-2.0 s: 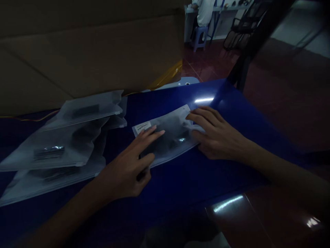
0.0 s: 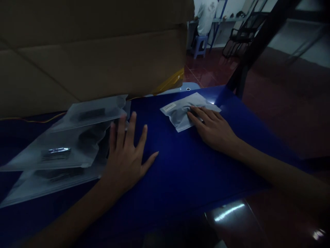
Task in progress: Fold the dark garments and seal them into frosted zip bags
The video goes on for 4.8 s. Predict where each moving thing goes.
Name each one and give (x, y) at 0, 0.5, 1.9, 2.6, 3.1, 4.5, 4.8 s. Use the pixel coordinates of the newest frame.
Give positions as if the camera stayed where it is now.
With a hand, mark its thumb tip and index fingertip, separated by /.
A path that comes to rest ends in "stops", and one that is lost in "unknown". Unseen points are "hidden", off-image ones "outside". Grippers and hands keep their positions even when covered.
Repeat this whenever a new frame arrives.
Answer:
frosted zip bag with dark garment: (188, 112) (210, 100) stops
frosted zip bag with white label: (93, 113) (94, 113) (158, 135) (165, 128) (164, 127) (170, 137) (172, 136)
left hand: (156, 150)/(152, 122) (145, 140)/(134, 112) (169, 165)/(177, 166) (143, 144)/(148, 145) (141, 148)/(144, 149) (163, 160)/(170, 157) (163, 161)/(170, 139)
right hand: (198, 125)/(187, 113) (211, 115)/(207, 100) (180, 168)/(182, 168) (194, 140)/(197, 144) (197, 128)/(200, 132) unknown

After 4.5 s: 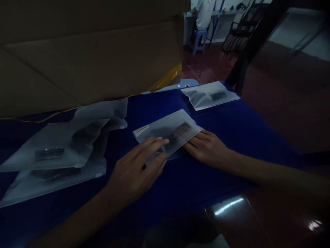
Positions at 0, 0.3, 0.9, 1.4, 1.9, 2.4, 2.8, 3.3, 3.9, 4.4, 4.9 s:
frosted zip bag with white label: (168, 134) (169, 134) (170, 134) (160, 118) (159, 110) stops
black garment: hidden (173, 148) (179, 162) (172, 151) (174, 144) (179, 150) (178, 149) (180, 150) (167, 140) (165, 136) (167, 139)
left hand: (161, 158)/(168, 154) (160, 159)/(168, 137) (163, 164)/(164, 138) (149, 138)/(154, 128) (150, 140)/(153, 120) (163, 160)/(157, 123) (163, 157)/(158, 124) (161, 157)/(162, 126) (145, 158)/(144, 157) (139, 142)/(141, 123) (142, 151)/(146, 151)

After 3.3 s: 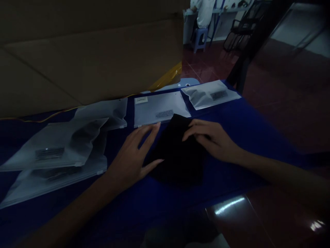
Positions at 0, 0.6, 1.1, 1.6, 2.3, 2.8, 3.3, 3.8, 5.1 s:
black garment: (179, 150) (167, 139) (165, 136) (166, 139) (173, 159) (176, 164) (174, 164) (170, 165) hidden
left hand: (161, 157)/(161, 126) (145, 158)/(143, 157) (138, 142)/(141, 122) (142, 151)/(145, 151) (143, 141)/(150, 146) (153, 177)/(164, 156) (157, 176)/(171, 151) (157, 218)/(178, 164) unknown
right hand: (196, 135)/(183, 141) (207, 119)/(203, 107) (189, 132)/(182, 121) (187, 135)/(183, 124) (220, 182)/(217, 170) (211, 179)/(200, 178) (188, 141)/(177, 134) (190, 135)/(186, 129) (211, 166)/(192, 153)

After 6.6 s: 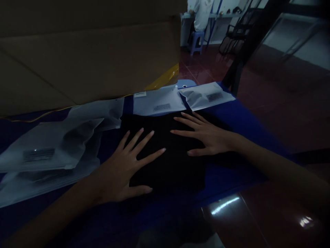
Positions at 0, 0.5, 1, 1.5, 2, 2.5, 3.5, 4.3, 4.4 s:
black garment: (168, 154) (168, 156) (168, 156) (167, 151) (164, 150) (163, 148) (167, 138) (165, 146) (164, 148)
left hand: (153, 189)/(165, 151) (144, 210)/(164, 157) (145, 214)/(164, 169) (136, 202)/(138, 207) (126, 142)/(120, 156) (130, 144)/(137, 135) (139, 163)/(151, 141) (145, 174)/(157, 148) (145, 174)/(157, 147)

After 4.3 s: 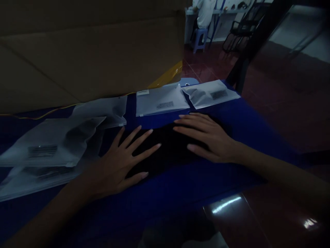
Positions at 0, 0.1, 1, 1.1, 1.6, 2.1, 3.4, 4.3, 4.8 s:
black garment: (168, 145) (167, 146) (168, 137) (169, 137) (170, 136) (180, 144) (170, 146) (172, 136) (168, 139)
left hand: (147, 172)/(160, 147) (147, 172)/(160, 146) (143, 155)/(148, 131) (144, 156)/(148, 131) (143, 156)/(154, 138) (155, 166)/(165, 142) (154, 186)/(168, 153) (153, 172)/(167, 151) (146, 158)/(164, 151)
right hand: (188, 144)/(173, 128) (183, 154)/(168, 136) (208, 111)/(195, 110) (205, 113)/(203, 108) (200, 117)/(210, 115) (201, 130)/(191, 115) (194, 148)/(176, 142) (186, 127)/(189, 109) (184, 148)/(174, 132)

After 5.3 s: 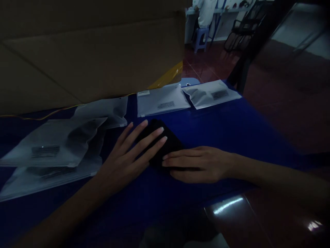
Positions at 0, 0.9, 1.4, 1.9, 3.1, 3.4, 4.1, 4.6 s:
frosted zip bag with white label: (162, 100) (162, 100) (162, 100) (156, 114) (161, 122) (165, 123) (166, 127) (165, 127)
black garment: (159, 146) (165, 142) (165, 162) (172, 158) (169, 159) (166, 165) (168, 157) (169, 153)
left hand: (147, 153)/(166, 141) (152, 148)/(151, 120) (145, 139)/(147, 118) (148, 142)/(147, 127) (144, 151)/(156, 143) (147, 152)/(158, 142) (150, 156)/(161, 147) (150, 154)/(159, 149)
right hand: (182, 173)/(171, 175) (185, 144)/(173, 142) (184, 169)/(177, 168) (190, 162)/(169, 161) (180, 167)/(168, 164) (178, 169)/(164, 168) (187, 146)/(166, 143) (184, 147)/(169, 140)

